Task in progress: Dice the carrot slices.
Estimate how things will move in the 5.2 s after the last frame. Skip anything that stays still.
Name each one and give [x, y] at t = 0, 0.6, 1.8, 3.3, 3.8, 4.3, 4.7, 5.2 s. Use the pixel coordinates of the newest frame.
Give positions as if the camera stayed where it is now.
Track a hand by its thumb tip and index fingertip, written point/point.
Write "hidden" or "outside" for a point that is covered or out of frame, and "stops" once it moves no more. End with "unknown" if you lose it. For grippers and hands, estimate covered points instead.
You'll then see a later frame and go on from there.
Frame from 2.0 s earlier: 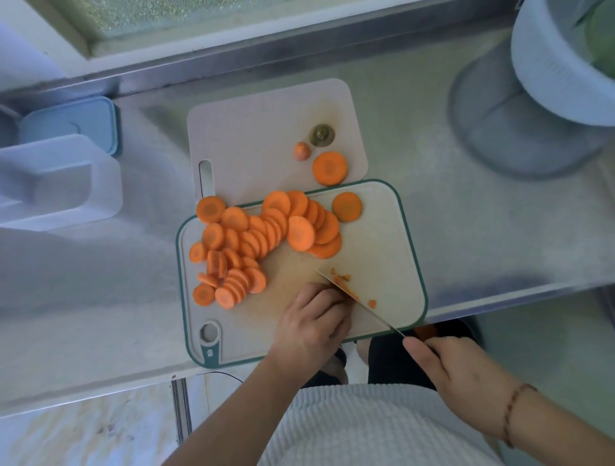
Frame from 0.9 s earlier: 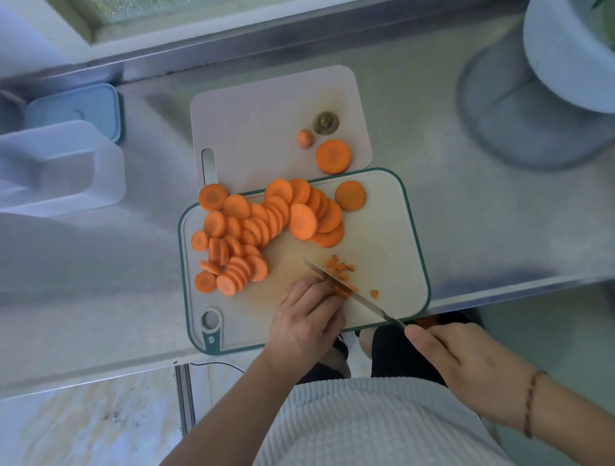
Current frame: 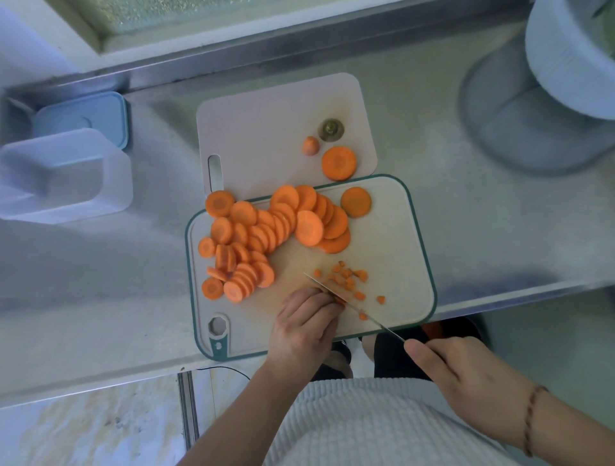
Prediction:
kitchen cleaver with black handle: [371, 318] [350, 311] [395, 287] [401, 254] [405, 243] [409, 236] [440, 244] [417, 289]
bunch of cut carrot pieces: [343, 284] [343, 285] [371, 265] [369, 246] [383, 243] stops
left hand: [332, 300]/[334, 302] [328, 297]/[336, 301] [303, 293]/[315, 276] [346, 257]/[341, 256] [380, 250]/[368, 258] [373, 250]/[368, 259] [363, 226]/[353, 224] [355, 200]/[366, 181]
right hand: [409, 346]/[453, 378] [380, 336]/[400, 371] [428, 305]/[468, 338] [436, 254]/[470, 299] [438, 252]/[464, 296] [449, 252]/[462, 304] [482, 272]/[501, 319] [470, 303]/[485, 321]

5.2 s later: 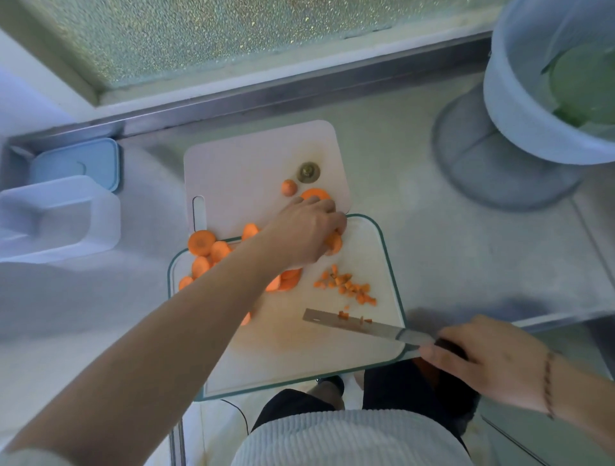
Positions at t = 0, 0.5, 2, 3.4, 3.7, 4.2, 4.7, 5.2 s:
kitchen cleaver with black handle: [382, 331] [370, 301] [378, 274] [366, 341] [364, 339] [371, 352] [355, 337] [353, 340]
bunch of cut carrot pieces: [347, 286] [347, 286] [356, 251] [345, 250] stops
round carrot slice: [332, 242] [293, 275] [316, 321] [327, 324] [330, 326] [333, 327] [328, 327] [333, 325]
left hand: [329, 239]/[340, 221] [281, 279]/[285, 273] [346, 232]/[337, 237] [333, 326]/[335, 317] [332, 326]/[333, 317] [328, 328]/[327, 323] stops
right hand: [425, 348]/[449, 361] [401, 305]/[442, 322] [413, 303]/[428, 286] [406, 369]/[430, 406] [399, 362]/[426, 404] [414, 387]/[440, 422] [386, 358]/[407, 408] [384, 361]/[409, 407]

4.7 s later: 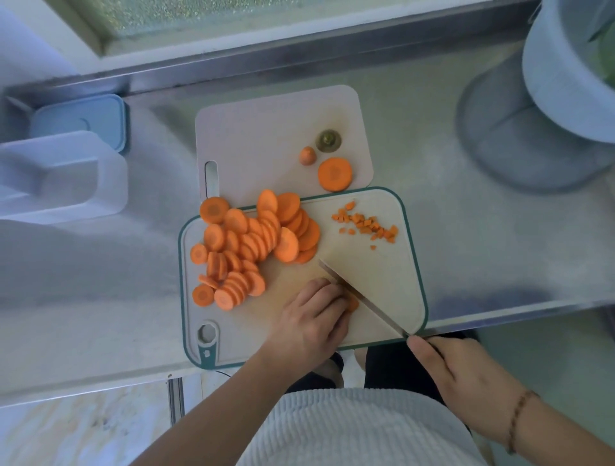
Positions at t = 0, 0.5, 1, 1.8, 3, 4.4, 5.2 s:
kitchen cleaver with black handle: [378, 311] [375, 314] [385, 331] [375, 336] [436, 308] [387, 309] [386, 321]
round carrot slice: [348, 301] [353, 299] [346, 292] [341, 292] [342, 288] [343, 294] [348, 294]
left hand: [344, 304]/[343, 298] [343, 303]/[344, 298] [338, 304]/[341, 301] [333, 305]/[335, 304] [326, 303]/[320, 268] [339, 305]/[326, 277] [344, 299]/[343, 289]
right hand: [412, 332]/[430, 383] [410, 335]/[430, 382] [433, 360]/[458, 402] [413, 368]/[433, 400] [493, 372]/[502, 404] [423, 349]/[411, 375] [425, 353]/[436, 392]

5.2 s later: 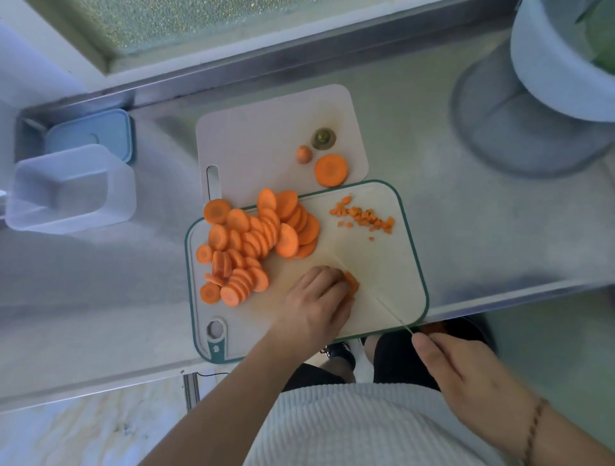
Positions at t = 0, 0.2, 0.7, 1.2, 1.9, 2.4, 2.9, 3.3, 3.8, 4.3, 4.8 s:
kitchen cleaver with black handle: [384, 306] [386, 314] [371, 305] [384, 314] [386, 318] [387, 318] [374, 298] [384, 320] [376, 308] [360, 305] [372, 317]
left hand: [345, 290]/[344, 280] [344, 288]/[347, 282] [344, 287]/[345, 291] [337, 288]/[342, 285] [341, 286]/[343, 290] [341, 286]/[345, 290] [341, 292]/[342, 291] [336, 291]/[341, 291] [336, 294]/[338, 292] [336, 292]/[340, 291] [331, 296]/[335, 295]
right hand: [422, 334]/[437, 373] [430, 348]/[444, 387] [405, 338]/[413, 365] [432, 352]/[448, 381] [445, 364]/[446, 382] [443, 361]/[449, 382] [410, 312]/[423, 354] [443, 361]/[451, 387] [419, 341]/[441, 379] [395, 330]/[407, 365] [420, 352]/[439, 385]

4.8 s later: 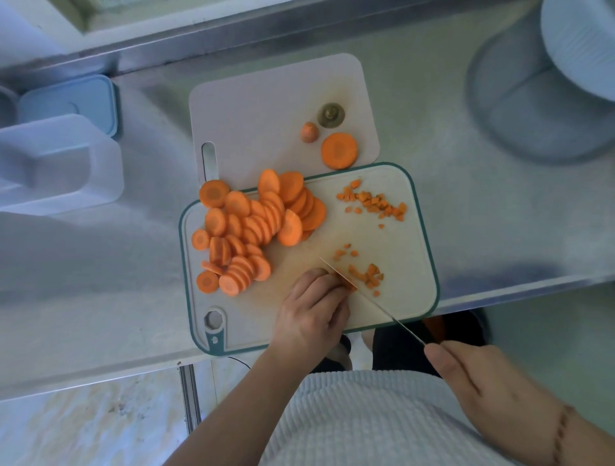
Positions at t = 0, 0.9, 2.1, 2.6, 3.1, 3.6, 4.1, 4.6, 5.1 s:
kitchen cleaver with black handle: [384, 311] [383, 317] [391, 287] [415, 231] [433, 232] [435, 250] [443, 255] [409, 274] [398, 297]
round carrot slice: [357, 275] [352, 274] [356, 257] [383, 213] hidden hidden hidden hidden hidden
round carrot slice: [290, 186] [290, 186] [290, 186] [290, 186] [290, 186] [298, 186] [319, 171] [342, 274] [352, 284]
left hand: [338, 287]/[342, 285] [335, 290]/[336, 288] [293, 298]/[303, 294] [321, 261]/[328, 251] [392, 211]/[368, 221] [309, 183]/[296, 160] [347, 172]/[319, 148] [344, 282]/[339, 268] [360, 296]/[354, 284]
right hand: [441, 353]/[454, 383] [442, 361]/[458, 388] [430, 293]/[467, 323] [456, 234]/[470, 259] [493, 260]/[458, 234] [539, 286]/[473, 247] [547, 298]/[495, 264] [444, 296]/[467, 339] [454, 326]/[436, 343]

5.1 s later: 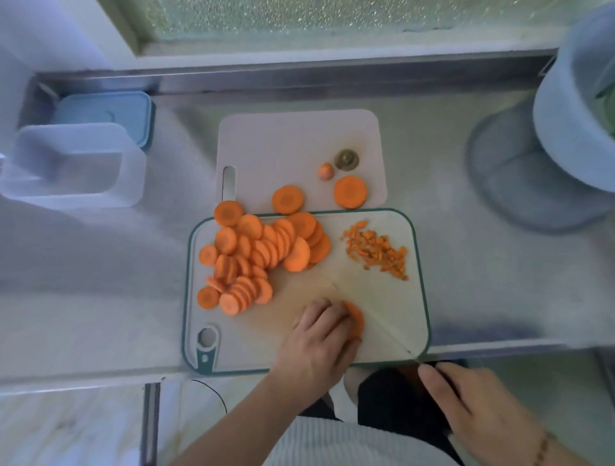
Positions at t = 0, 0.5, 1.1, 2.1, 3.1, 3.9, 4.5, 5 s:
kitchen cleaver with black handle: [394, 338] [381, 334] [382, 350] [378, 356] [367, 351] [359, 355] [414, 339] [418, 339]
left hand: [355, 332]/[350, 320] [352, 331]/[353, 319] [346, 331]/[348, 320] [347, 332]/[346, 327] [337, 333]/[339, 332] [319, 334]/[330, 337] [324, 327]/[336, 325] [333, 336]/[358, 303]
right hand: [447, 373]/[426, 389] [417, 357]/[428, 398] [432, 388]/[443, 422] [412, 386]/[427, 423] [411, 385]/[434, 432] [399, 392]/[429, 440] [455, 382]/[481, 435] [459, 387]/[474, 433]

